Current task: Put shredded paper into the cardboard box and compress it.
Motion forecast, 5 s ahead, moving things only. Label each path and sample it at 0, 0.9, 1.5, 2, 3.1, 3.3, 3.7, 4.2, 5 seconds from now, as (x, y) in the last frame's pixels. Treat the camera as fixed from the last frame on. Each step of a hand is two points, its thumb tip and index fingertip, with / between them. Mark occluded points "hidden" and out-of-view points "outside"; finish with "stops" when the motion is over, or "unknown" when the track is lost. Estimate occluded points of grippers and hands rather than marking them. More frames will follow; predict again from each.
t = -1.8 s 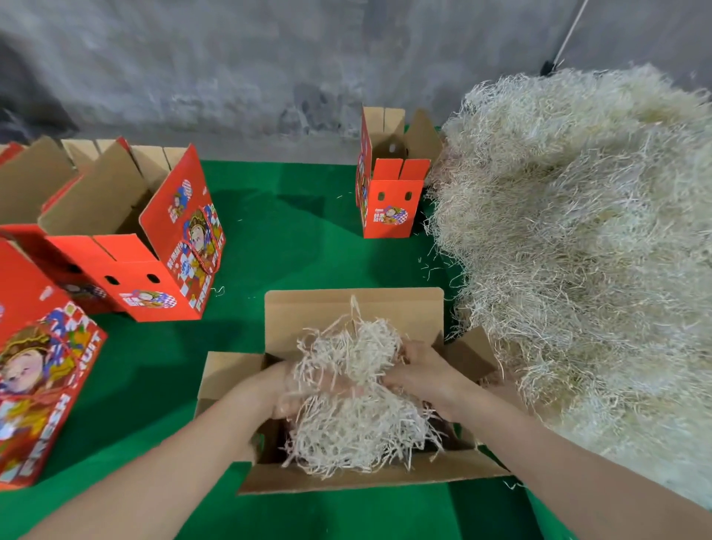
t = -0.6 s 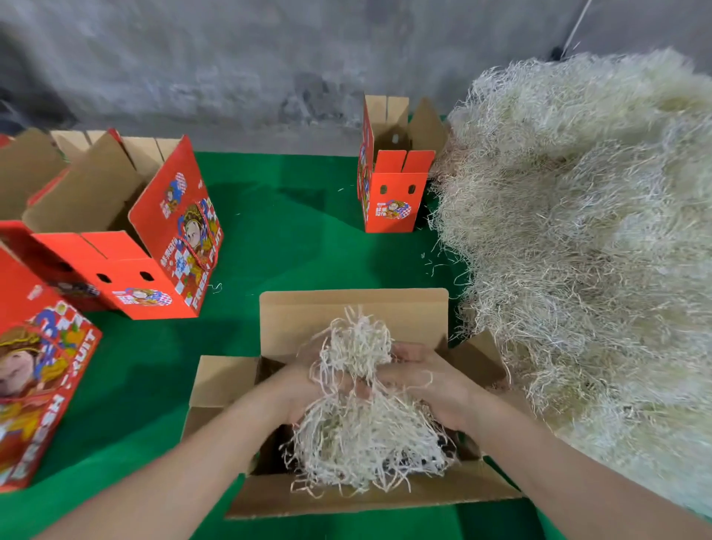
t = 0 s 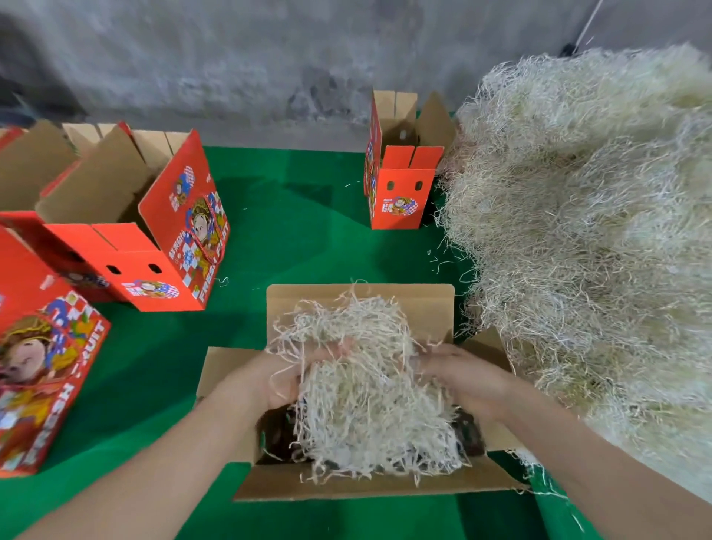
bunch of shredded paper: (367, 392) (376, 409) (377, 406) (373, 415) (365, 423) (360, 426) (355, 418) (351, 420) (361, 430)
left hand: (354, 355)/(352, 358) (345, 377)/(349, 365) (375, 407)/(344, 370) (357, 428)/(369, 393) (331, 413)/(330, 416) (321, 418)/(318, 426) (291, 439)/(270, 410) (320, 378)/(310, 387) (325, 402)/(328, 411)
right hand: (396, 368)/(405, 344) (373, 395)/(374, 361) (393, 376)/(403, 361) (392, 390)/(396, 362) unknown

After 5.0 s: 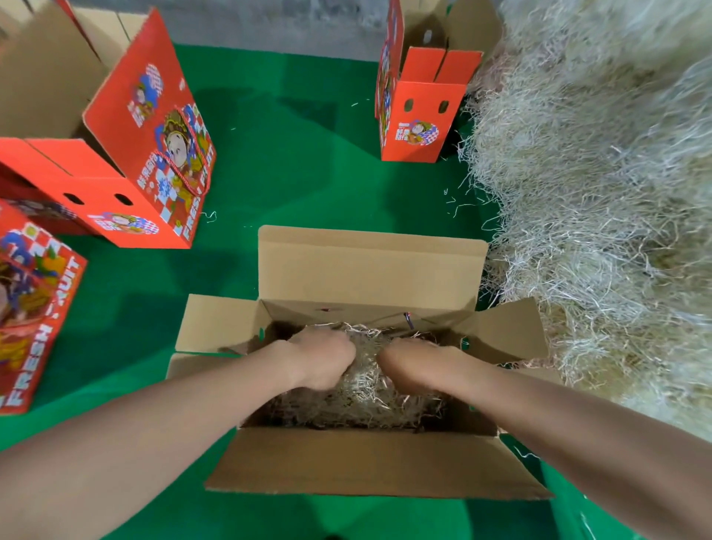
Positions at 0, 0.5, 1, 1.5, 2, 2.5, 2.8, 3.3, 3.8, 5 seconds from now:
red cardboard fruit box: (370, 373) (370, 373) (370, 373) (370, 373) (382, 353) (355, 333) (351, 317) (322, 279) (265, 187) (358, 83)
bunch of shredded paper: (362, 387) (359, 384) (361, 382) (363, 383) (373, 357) (347, 335) (343, 317) (333, 268) hidden (352, 81)
red cardboard fruit box: (111, 136) (111, 136) (111, 136) (111, 136) (111, 136) (111, 136) (111, 136) (111, 136) (111, 136) (102, 115)
left hand: (324, 358)/(327, 366) (306, 355)/(323, 365) (312, 369)/(328, 374) (325, 342)/(323, 327) (292, 343)/(294, 332) (282, 332)/(223, 305) (293, 328)/(301, 300) (301, 337)/(290, 293) (210, 164)/(211, 136) (149, 108)/(145, 101)
right hand: (406, 380)/(394, 367) (413, 376)/(392, 354) (421, 383)/(411, 381) (406, 308)/(394, 295) (460, 264)/(480, 260) (423, 339)/(419, 289) (409, 358)/(415, 296) (337, 332)/(348, 334) (308, 214)/(310, 178) (341, 144)/(327, 115)

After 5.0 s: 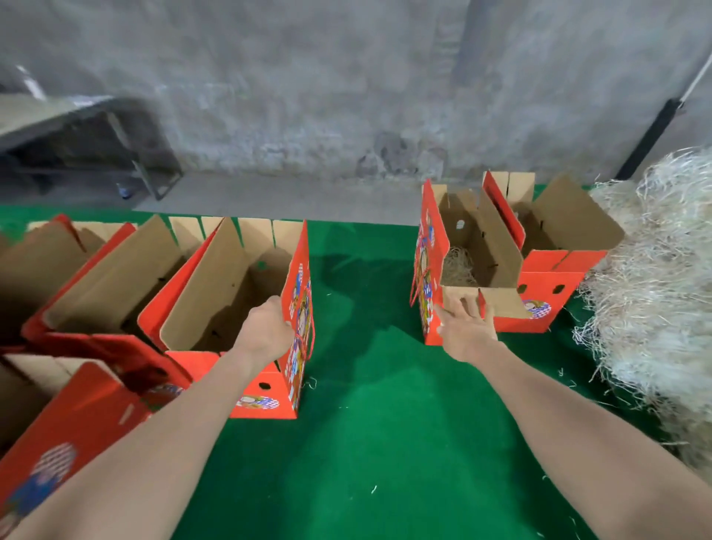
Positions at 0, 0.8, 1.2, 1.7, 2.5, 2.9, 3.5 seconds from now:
red cardboard fruit box: (243, 321) (442, 534) outside outside hidden hidden hidden
left hand: (286, 317)/(282, 308) (484, 507)/(505, 484) outside/(520, 503) outside outside unknown
right hand: (454, 334)/(436, 303) (529, 474)/(502, 470) outside outside outside unknown

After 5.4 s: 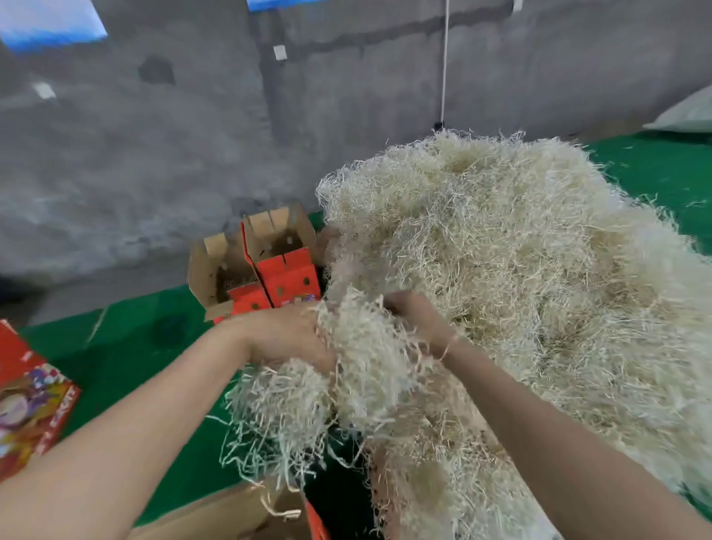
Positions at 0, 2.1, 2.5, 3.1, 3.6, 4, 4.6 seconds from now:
bunch of shredded paper: (332, 379) hidden hidden (50, 503) outside outside outside

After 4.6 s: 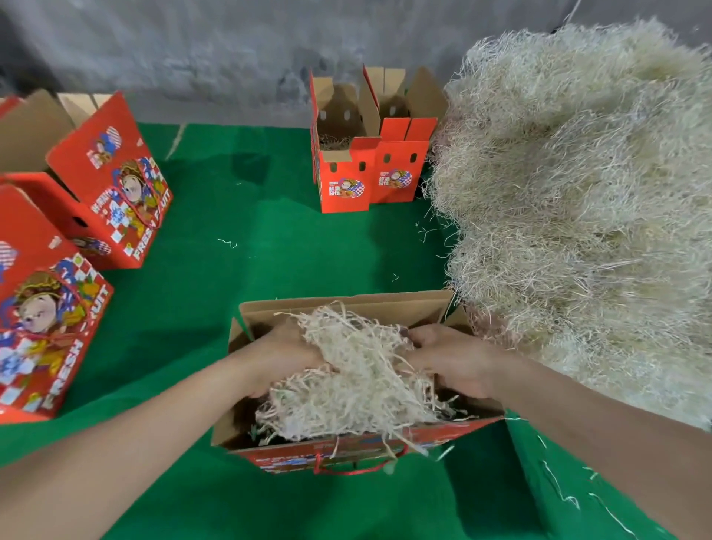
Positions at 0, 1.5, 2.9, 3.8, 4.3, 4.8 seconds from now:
bunch of shredded paper: (350, 379) (350, 377) (359, 369) (351, 407) (353, 414) (356, 411)
left hand: (333, 372)/(320, 340) (370, 342)/(329, 343) (318, 349)/(298, 335) (306, 371)/(296, 384) (317, 430)/(315, 427) (317, 397)/(316, 396)
right hand: (390, 378)/(385, 360) (374, 395)/(384, 364) (402, 372)/(425, 339) (402, 369)/(401, 376) (380, 422)/(373, 415) (379, 378)/(376, 379)

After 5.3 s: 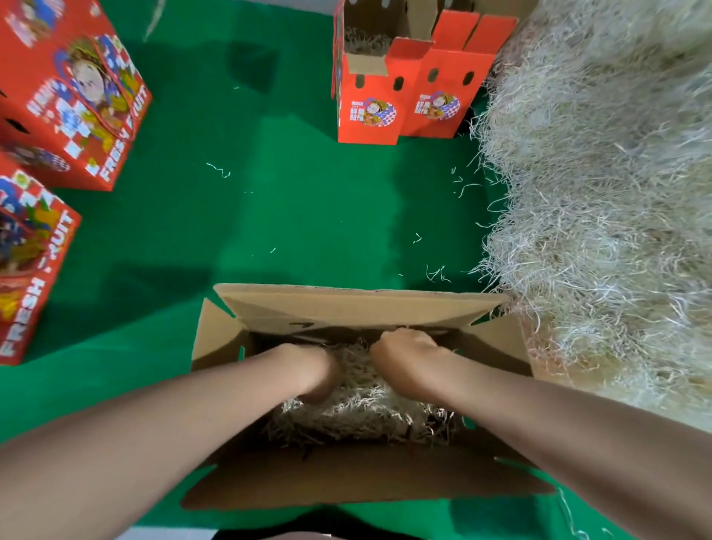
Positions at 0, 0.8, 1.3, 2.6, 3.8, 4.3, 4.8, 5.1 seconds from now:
red cardboard fruit box: (365, 399) (365, 399) (365, 399) (365, 399) (353, 361) (359, 312) (276, 186) (224, 73)
bunch of shredded paper: (362, 403) (354, 405) (346, 400) (338, 391) (348, 353) (335, 288) (266, 175) (226, 66)
left hand: (316, 392)/(320, 384) (325, 373)/(338, 364) (307, 363)/(311, 359) (277, 394)/(301, 373) (268, 294)/(270, 263) (290, 303)/(285, 240) (246, 209)/(214, 148) (193, 90)/(199, 56)
right hand: (401, 375)/(392, 368) (383, 385)/(373, 376) (393, 387)/(383, 385) (412, 398)/(395, 371) (429, 270)/(447, 280) (395, 302)/(399, 314) (308, 230)/(318, 204) (286, 134)/(302, 110)

